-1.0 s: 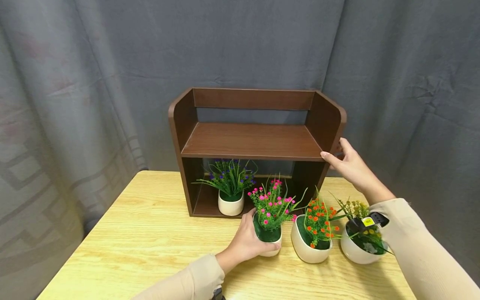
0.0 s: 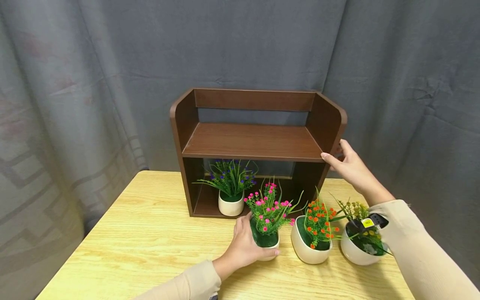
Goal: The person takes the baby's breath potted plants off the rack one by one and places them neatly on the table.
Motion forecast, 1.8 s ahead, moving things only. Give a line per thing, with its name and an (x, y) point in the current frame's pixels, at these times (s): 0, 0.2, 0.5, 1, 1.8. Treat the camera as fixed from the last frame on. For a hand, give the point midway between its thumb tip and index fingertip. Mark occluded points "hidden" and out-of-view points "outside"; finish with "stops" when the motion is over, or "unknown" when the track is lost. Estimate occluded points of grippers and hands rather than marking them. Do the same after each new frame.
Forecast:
left hand: (267, 232) (267, 231) (266, 230) (259, 222) (242, 211)

